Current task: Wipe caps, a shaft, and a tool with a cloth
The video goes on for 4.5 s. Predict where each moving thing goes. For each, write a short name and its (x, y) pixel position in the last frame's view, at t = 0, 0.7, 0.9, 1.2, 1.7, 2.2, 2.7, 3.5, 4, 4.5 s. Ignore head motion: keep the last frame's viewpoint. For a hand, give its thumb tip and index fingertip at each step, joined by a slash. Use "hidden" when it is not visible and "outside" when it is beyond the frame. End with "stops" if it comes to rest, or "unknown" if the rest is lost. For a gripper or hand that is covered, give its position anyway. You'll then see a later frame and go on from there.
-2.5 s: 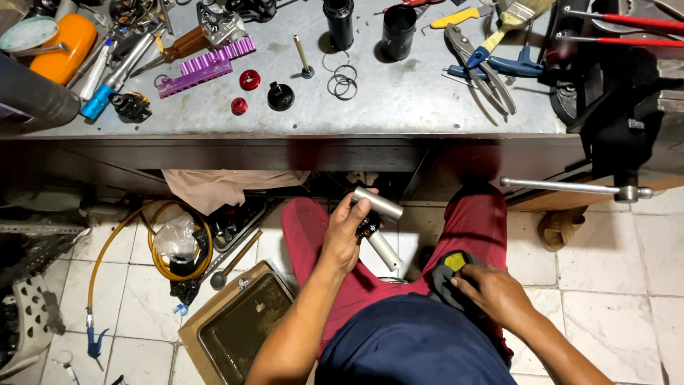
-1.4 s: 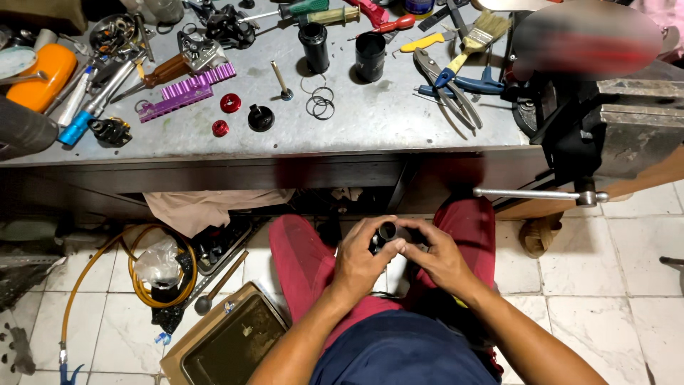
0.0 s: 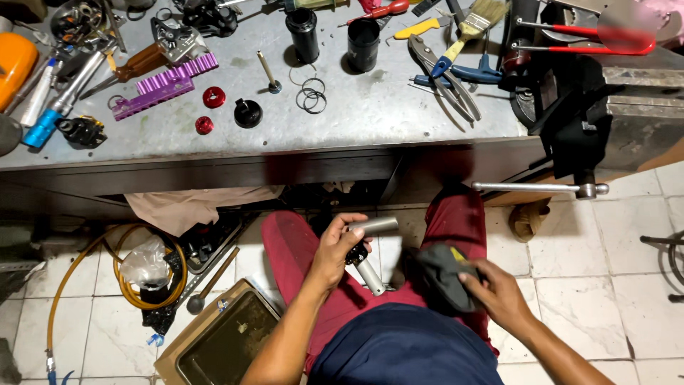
grey metal sleeve tube: (373, 226) (371, 233) (358, 226) (374, 239) (360, 226) (345, 212) (355, 210) (357, 195) (409, 217) (390, 230)
black and gold shock head with silver tube: (363, 265) (360, 273) (351, 271) (363, 283) (371, 247) (354, 255) (368, 253) (364, 241) (331, 218) (328, 212)
dark grey cloth with yellow patch: (446, 276) (401, 222) (421, 218) (400, 245) (397, 243) (424, 228) (406, 255) (437, 313) stops
left hand: (361, 229)/(362, 217) (366, 244)/(367, 226) (340, 232)/(348, 219) (356, 234)/(364, 229) (375, 250)/(375, 221) (351, 216)/(353, 210) (373, 219)/(362, 211) (356, 199)/(356, 198) (294, 182)/(310, 173) (285, 177)/(303, 170)
right hand: (456, 283)/(454, 273) (411, 207)/(404, 213) (445, 206)/(435, 208) (399, 251)/(390, 229) (385, 229)/(406, 233) (429, 208)/(428, 197) (401, 239)/(396, 230) (420, 250)/(416, 236) (401, 227)/(399, 197) (385, 241)/(383, 217)

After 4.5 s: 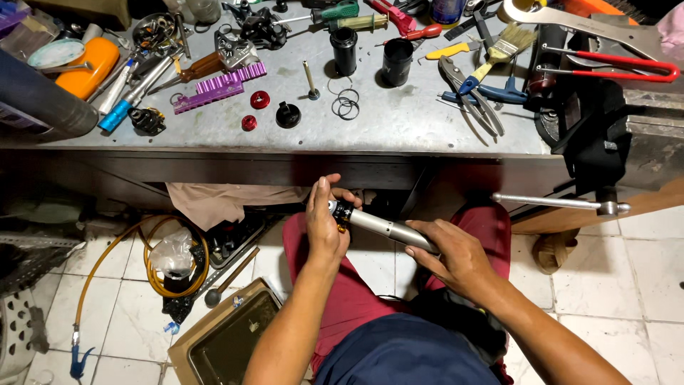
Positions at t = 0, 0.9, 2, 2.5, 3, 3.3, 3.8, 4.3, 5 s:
grey metal sleeve tube: (415, 238) (394, 230) (382, 233) (382, 238) (390, 240) (393, 247) (395, 250) (417, 246) (430, 221)
black and gold shock head with silver tube: (356, 217) (363, 220) (358, 227) (360, 235) (364, 238) (367, 241) (371, 244) (367, 232) (361, 244)
left hand: (320, 180)/(336, 176) (343, 188)/(357, 189) (355, 196)/(372, 213) (358, 206)/(378, 223) (349, 208)/(372, 223) (359, 211)/(372, 225) (359, 219)/(373, 226) (350, 203)/(364, 213) (340, 214)/(362, 226)
right hand: (408, 249)/(409, 226) (381, 236)/(384, 219) (377, 244)/(381, 224) (372, 251)/(374, 224) (381, 249)/(384, 229) (388, 253)/(391, 238) (388, 252)/(386, 251) (406, 254)/(406, 239) (429, 231)/(425, 215)

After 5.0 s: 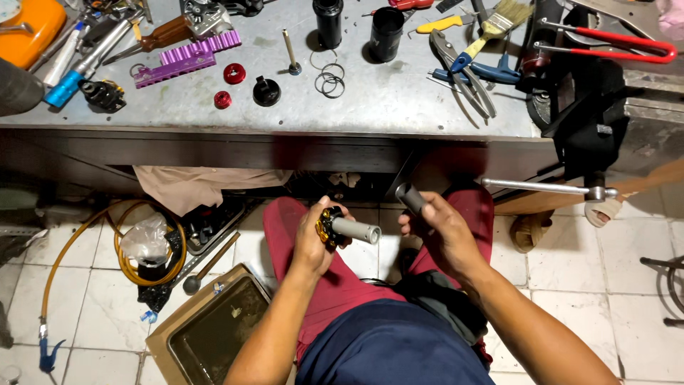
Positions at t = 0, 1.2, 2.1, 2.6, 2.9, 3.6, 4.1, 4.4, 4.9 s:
grey metal sleeve tube: (415, 203) (407, 202) (407, 218) (409, 218) (408, 219) (406, 218) (407, 218) (406, 216) (432, 214)
black and gold shock head with silver tube: (344, 228) (402, 269) (395, 270) (395, 270) (395, 272) (395, 271) (390, 265) (390, 261) (374, 230)
left hand: (321, 197)/(345, 210) (394, 226)/(403, 232) (388, 235)/(390, 235) (390, 237)/(392, 237) (390, 239)/(393, 238) (391, 238)/(394, 236) (388, 232)/(387, 232) (386, 231)/(386, 231) (362, 202)/(375, 200)
right hand: (414, 214)/(409, 198) (415, 207)/(393, 199) (426, 214)/(419, 189) (428, 212)/(419, 192) (427, 211)/(415, 194) (426, 211)/(413, 197) (422, 216)/(416, 197) (431, 212)/(418, 195) (438, 219)/(438, 204)

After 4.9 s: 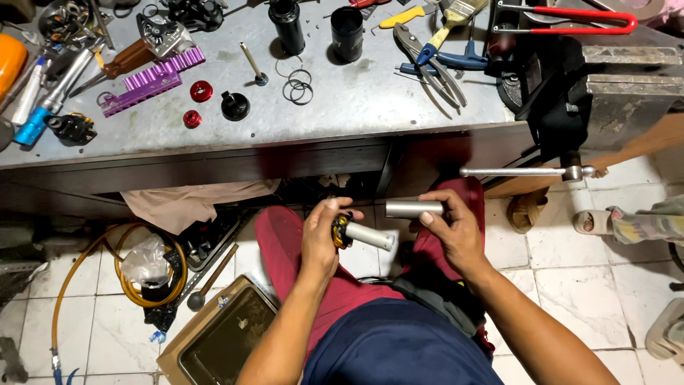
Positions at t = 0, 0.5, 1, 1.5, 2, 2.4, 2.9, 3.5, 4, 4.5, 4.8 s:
grey metal sleeve tube: (415, 210) (404, 222) (397, 225) (383, 230) (376, 236) (372, 242) (373, 255) (374, 243) (371, 236) (360, 238) (360, 236)
black and gold shock head with silver tube: (358, 232) (339, 222) (337, 223) (339, 226) (347, 232) (345, 241) (347, 253) (342, 249) (340, 238) stops
left hand: (343, 206)/(357, 202) (311, 196)/(329, 199) (311, 196)/(329, 201) (321, 197)/(339, 203) (336, 201)/(352, 211) (350, 209)/(360, 226) (344, 221)/(362, 242) (345, 218)/(353, 232) (342, 203)/(356, 218) (338, 198)/(356, 218) (336, 197)/(355, 215)
right hand: (421, 215)/(419, 199) (414, 230)/(416, 208) (406, 237)/(409, 215) (388, 242)/(387, 219) (378, 244)/(376, 223) (374, 249)/(375, 231) (373, 263)/(377, 242) (369, 260)/(385, 243) (365, 251)/(374, 234) (364, 249)/(360, 231) (365, 247)/(361, 228)

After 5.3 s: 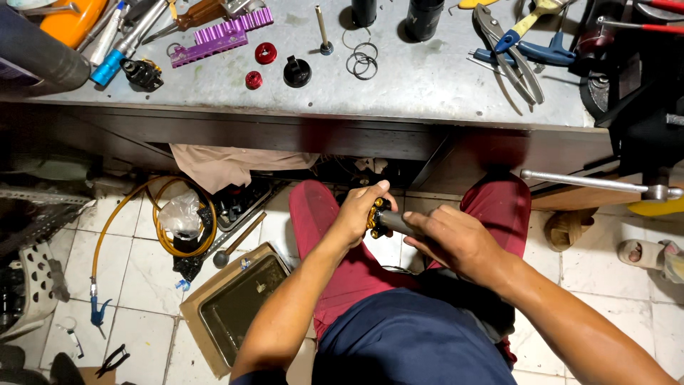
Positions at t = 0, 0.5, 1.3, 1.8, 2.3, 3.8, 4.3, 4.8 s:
grey metal sleeve tube: (404, 225) (411, 222) (400, 221) (406, 221) (401, 224) (421, 212) (412, 236) (407, 233)
black and gold shock head with silver tube: (377, 217) (383, 215) (383, 223) (385, 227) (382, 229) (398, 226) (390, 227) (386, 221)
left hand: (388, 183)/(397, 206) (392, 183)/(403, 208) (380, 188)/(399, 211) (382, 195)/(401, 214) (380, 195)/(400, 216) (402, 218)/(401, 200) (397, 198)/(401, 209) (389, 189)/(397, 206)
right hand: (411, 236)/(408, 217) (416, 236)/(414, 217) (396, 234)/(398, 206) (400, 233)/(403, 206) (409, 238)/(414, 220) (432, 216)/(435, 195) (402, 246)/(416, 235) (400, 239)/(408, 238)

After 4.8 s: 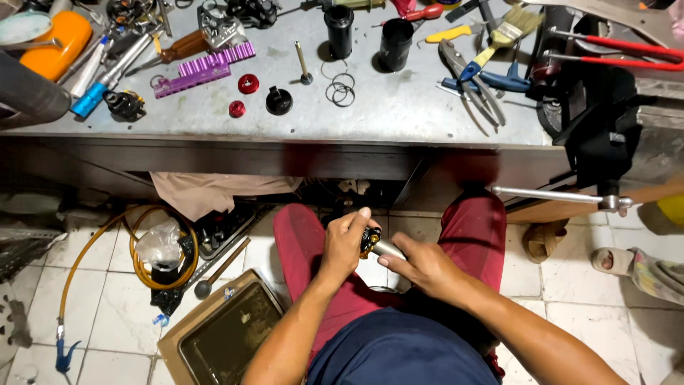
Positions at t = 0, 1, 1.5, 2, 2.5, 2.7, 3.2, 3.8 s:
grey metal sleeve tube: (391, 251) (436, 99) (415, 92) stops
black and gold shock head with silver tube: (370, 241) (336, 212) (332, 208) (330, 207) (343, 222) (389, 228) (396, 238) (310, 177)
dark grey cloth with yellow patch: (451, 312) (451, 312) (451, 312) (451, 312) (453, 303) (472, 282) (446, 256) (549, 217)
left hand: (371, 210)/(380, 226) (309, 192)/(328, 195) (304, 188)/(326, 192) (304, 181)/(329, 186) (324, 196)/(344, 203) (367, 200)/(388, 211) (408, 234)/(407, 234) (277, 166)/(295, 167)
right hand: (384, 258)/(392, 257) (421, 116)/(427, 93) (405, 105)/(415, 81) (411, 118)/(421, 67) (440, 312)/(445, 305) (469, 256)/(475, 273) (419, 269)/(436, 247) (536, 216)/(544, 235)

